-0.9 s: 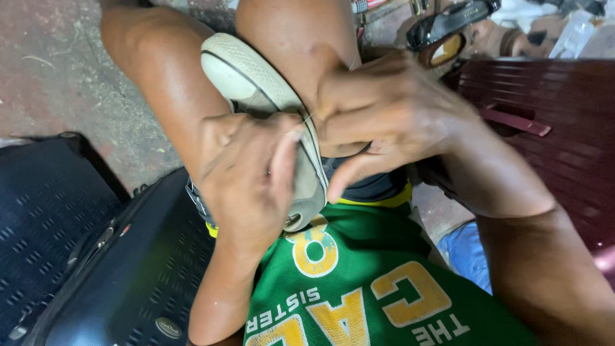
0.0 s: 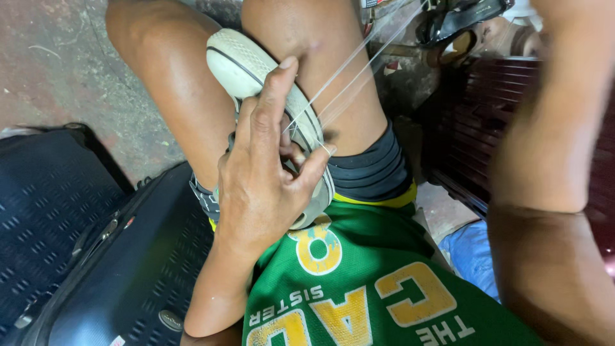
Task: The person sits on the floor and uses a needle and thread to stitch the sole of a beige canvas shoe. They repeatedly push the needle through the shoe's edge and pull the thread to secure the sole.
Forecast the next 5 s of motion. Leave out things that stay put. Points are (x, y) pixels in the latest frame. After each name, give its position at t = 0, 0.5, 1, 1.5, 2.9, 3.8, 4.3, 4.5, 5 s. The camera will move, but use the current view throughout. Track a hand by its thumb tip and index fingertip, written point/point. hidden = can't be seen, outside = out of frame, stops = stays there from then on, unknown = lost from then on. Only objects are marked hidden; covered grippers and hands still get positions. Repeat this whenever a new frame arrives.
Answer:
beige canvas sneaker: (288, 125) (274, 123) (264, 142) (264, 155) (271, 137) (279, 129) (257, 129) (257, 129) (269, 129)
stitching awl needle: hidden hidden (313, 117) (312, 117) (320, 120) (340, 121) (278, 119) (286, 116) (340, 101)
white thread: (351, 77) (306, 127) (317, 119) (305, 126) (309, 113) (303, 122) (298, 69) (305, 68) (311, 100)
left hand: (327, 150)/(282, 65) (314, 143)/(263, 60) (238, 225)/(204, 184) (204, 207)/(202, 210) (278, 185)/(273, 179) (277, 180)/(282, 182) (275, 178)/(278, 174) (269, 182)/(274, 177) (278, 175)/(270, 142)

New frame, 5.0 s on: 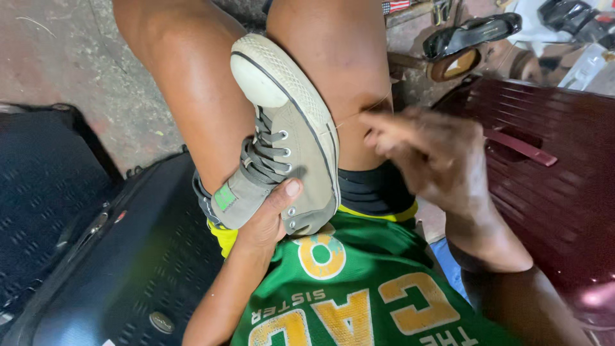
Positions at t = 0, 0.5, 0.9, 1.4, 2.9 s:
beige canvas sneaker: (288, 140) (287, 139) (285, 141) (284, 140) (270, 163)
stitching awl needle: (377, 125) (342, 134) (339, 132) (319, 126) (330, 144)
white thread: (346, 120) (367, 106) (364, 106) (330, 116) (232, 233)
left hand: (295, 190)/(287, 153) (296, 184)/(290, 146) (300, 184)/(301, 154) (302, 180)/(297, 153) (226, 242)/(222, 241)
right hand: (388, 130)/(372, 115) (357, 140)/(337, 122) (362, 149)/(333, 123) (355, 155)/(328, 129) (330, 150)/(322, 136)

